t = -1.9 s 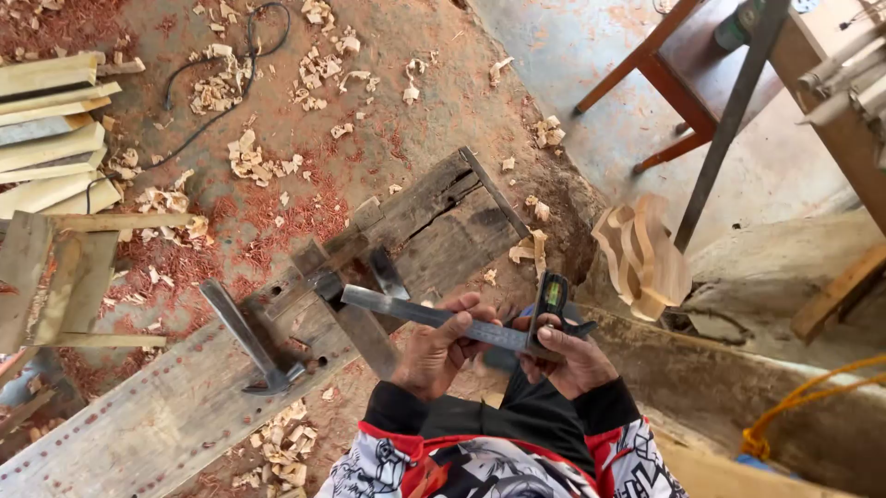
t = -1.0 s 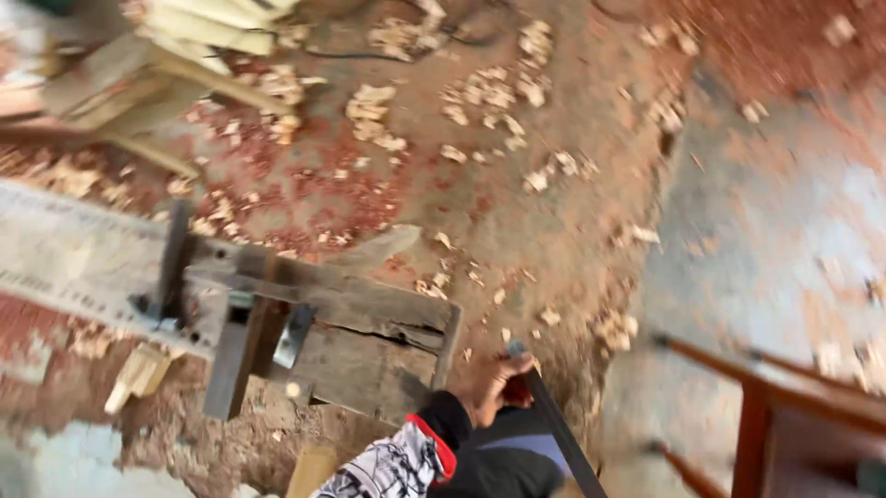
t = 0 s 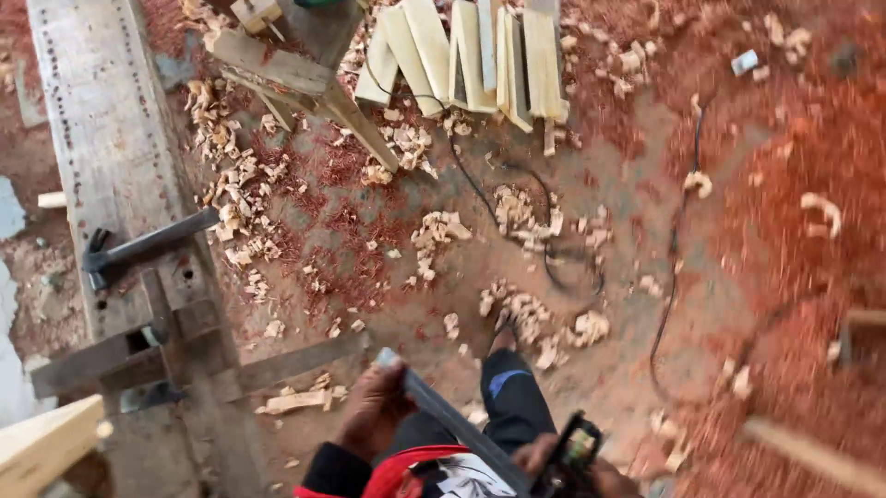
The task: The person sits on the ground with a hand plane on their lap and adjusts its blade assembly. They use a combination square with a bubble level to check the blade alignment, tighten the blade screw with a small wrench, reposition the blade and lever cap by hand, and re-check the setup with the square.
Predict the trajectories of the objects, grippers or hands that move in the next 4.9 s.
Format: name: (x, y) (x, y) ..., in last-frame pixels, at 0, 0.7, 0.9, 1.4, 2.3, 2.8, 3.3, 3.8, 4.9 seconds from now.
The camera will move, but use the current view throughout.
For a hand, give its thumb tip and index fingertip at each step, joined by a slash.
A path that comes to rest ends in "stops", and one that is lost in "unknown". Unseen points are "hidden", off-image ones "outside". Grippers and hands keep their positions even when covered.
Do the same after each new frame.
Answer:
combination square with bubble level: (491, 454) (572, 86) outside outside outside hidden hidden (525, 11) (547, 61)
green electric hand planer: (321, 6) (321, 6) (321, 6) (321, 6) outside (483, 20) (504, 48) (494, 69) (473, 84)
left hand: (394, 369)/(397, 378) (383, 86)/(397, 87) outside outside outside outside outside (474, 6)/(486, 15) (466, 23)/(474, 40)
right hand: (581, 445)/(540, 447) (629, 109)/(573, 111) (624, 6)/(593, 8) outside outside unknown

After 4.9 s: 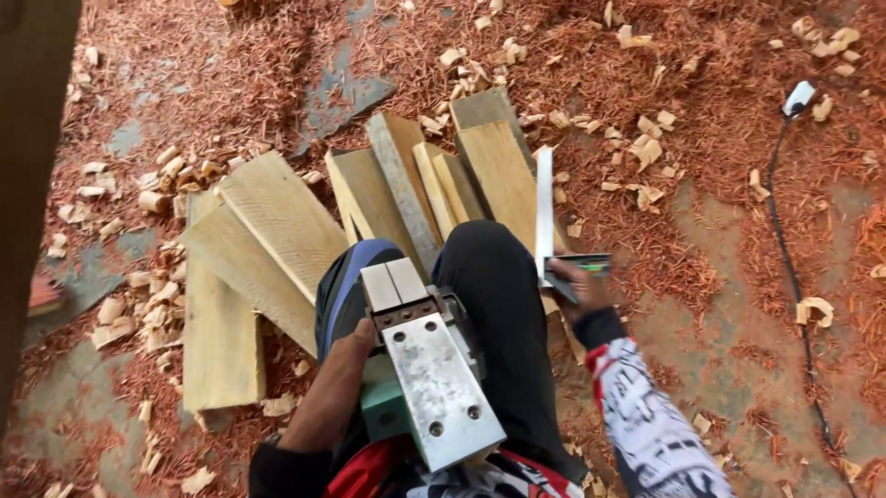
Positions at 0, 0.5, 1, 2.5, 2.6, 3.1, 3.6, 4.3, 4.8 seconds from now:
combination square with bubble level: (545, 242) (537, 232) (513, 207) (513, 207) (513, 207) (513, 207) (540, 224) (546, 231) (554, 230)
green electric hand planer: (422, 367) (428, 360) (429, 365) (452, 301) (447, 299) (439, 288) (441, 288) (447, 289) (452, 288)
left hand: (364, 315)/(397, 313) (380, 348)/(361, 327) (381, 368)/(365, 324) (388, 293)/(384, 257) (386, 291)/(382, 256) (381, 282)/(385, 247) (386, 278)/(391, 241) (396, 276)/(398, 239) (402, 279)/(397, 240)
right hand: (555, 262)/(550, 249) (551, 269)/(558, 279) (445, 299)/(453, 277) (462, 240)/(450, 230) (464, 242)/(450, 230) (465, 233)/(454, 225) (544, 267)/(559, 280) (576, 246)/(584, 247) (634, 187)/(620, 199)

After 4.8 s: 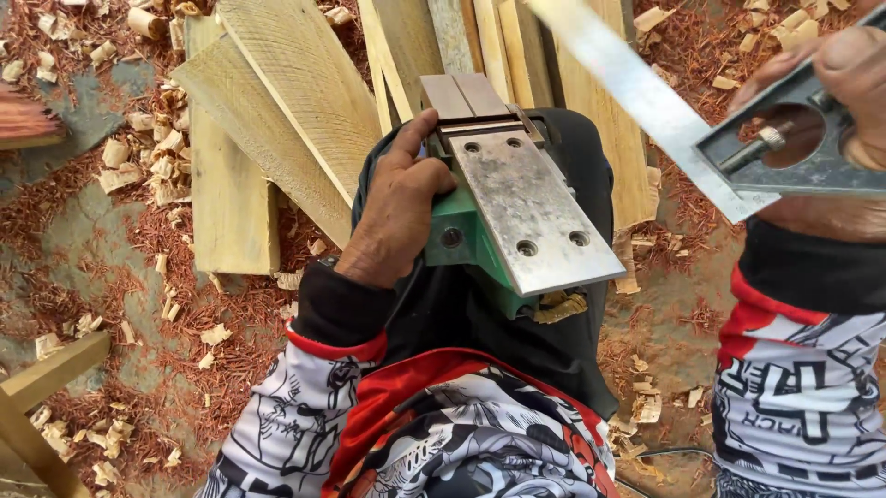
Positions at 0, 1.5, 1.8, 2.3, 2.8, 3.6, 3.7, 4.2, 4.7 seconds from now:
combination square with bubble level: (678, 131) (560, 175) (553, 158) (551, 157) (558, 158) (499, 170) (481, 165) (470, 163) (466, 160)
green electric hand planer: (505, 194) (524, 203) (526, 199) (526, 198) (529, 200) (512, 206) stops
left hand: (443, 173)/(442, 116) (452, 164)/(443, 111) (451, 161)/(441, 108) (445, 157)/(443, 105) (451, 157)/(448, 106) (438, 162)/(450, 114) stops
right hand: (848, 75)/(805, 95) (671, 77)/(666, 113) (645, 139)/(663, 104) (668, 149)/(658, 100) (667, 169)/(675, 93) (627, 74)/(613, 117) (600, 72)/(597, 118) (577, 83)/(576, 127) (585, 84)/(578, 123)

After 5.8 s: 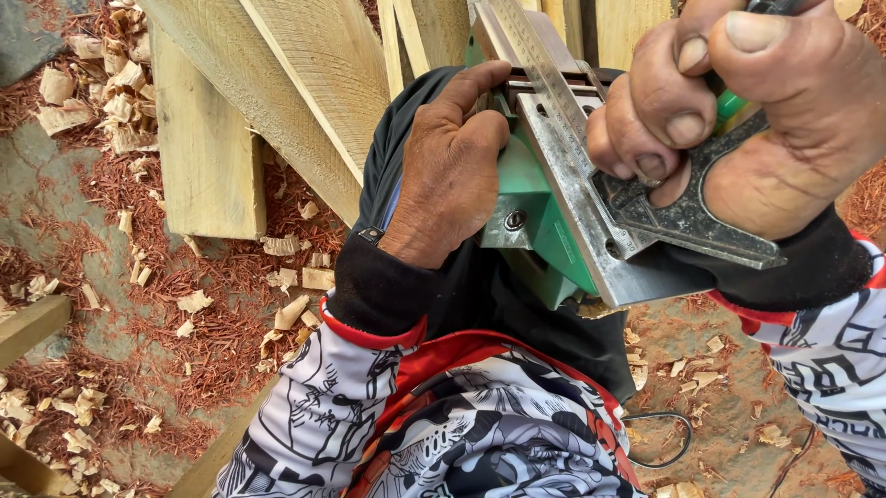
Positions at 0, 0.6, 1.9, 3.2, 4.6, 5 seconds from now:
combination square with bubble level: (579, 145) (577, 141) (641, 129) (639, 124) (584, 127) (583, 129)
left hand: (493, 125)/(510, 71) (490, 100)/(508, 60) (489, 108)/(506, 64) stops
right hand: (745, 52)/(714, 96) (731, 75)/(721, 59) (863, 2)/(797, 69) (779, 109)/(806, 122) outside/(734, 53) outside/(732, 63)

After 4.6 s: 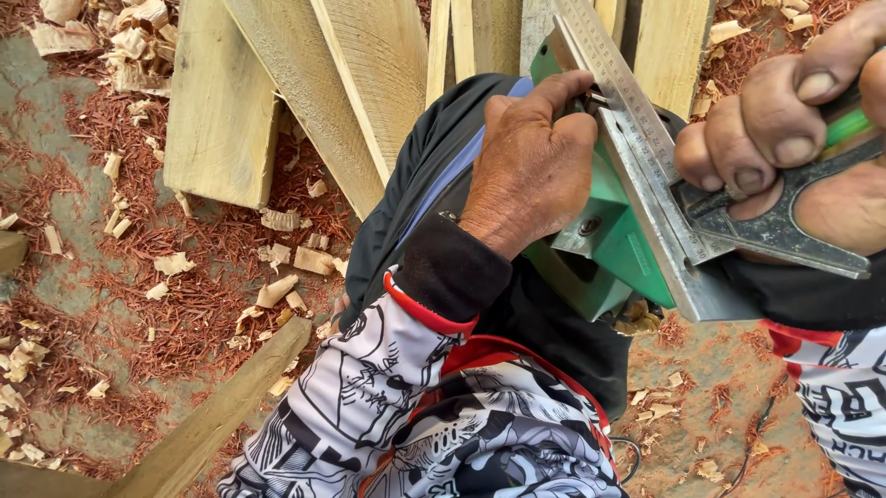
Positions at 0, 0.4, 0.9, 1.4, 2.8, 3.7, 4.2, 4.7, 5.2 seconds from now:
combination square with bubble level: (658, 155) (657, 157) (671, 154) (662, 148) (686, 148) (693, 157) (653, 153) (644, 155) (643, 157)
right hand: outside/(824, 113) outside/(820, 122) outside/(832, 143) outside/(821, 140) outside/(845, 139) outside/(840, 147) outside/(824, 113) (872, 57)/(805, 114) (872, 65)/(800, 126)

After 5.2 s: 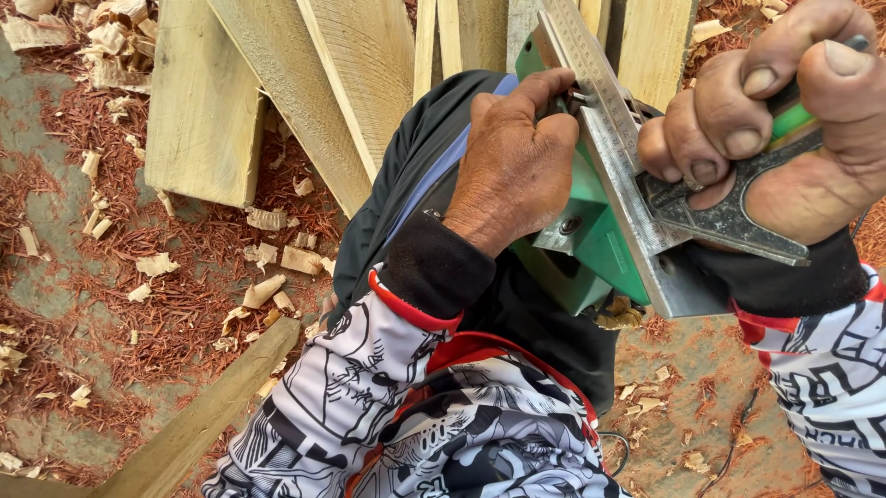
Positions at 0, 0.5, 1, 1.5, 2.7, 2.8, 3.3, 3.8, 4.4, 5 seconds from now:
combination square with bubble level: (623, 155) (769, 31) (663, 86) (673, 82) stops
green electric hand planer: (606, 191) (593, 197) (566, 198) (560, 194) (568, 342) (553, 338) (543, 342) (529, 301) (515, 154) (506, 139)
left hand: (560, 123)/(571, 80) (527, 142)/(550, 90) (502, 146)/(534, 93) (504, 145)/(527, 88) (515, 309)/(527, 248) (498, 296)/(509, 243) (481, 306)/(484, 257) (479, 238)/(482, 206) (454, 71)/(456, 27) (448, 65)/(453, 29)
right hand: (834, 63)/(770, 123) (739, 90)/(751, 94) (617, 158)/(622, 157) (651, 129)/(632, 108) (655, 301)/(632, 269) (647, 287)/(624, 258) (621, 286)/(599, 260) (603, 240)/(584, 223) (602, 91)/(588, 96) (586, 78)/(573, 86)

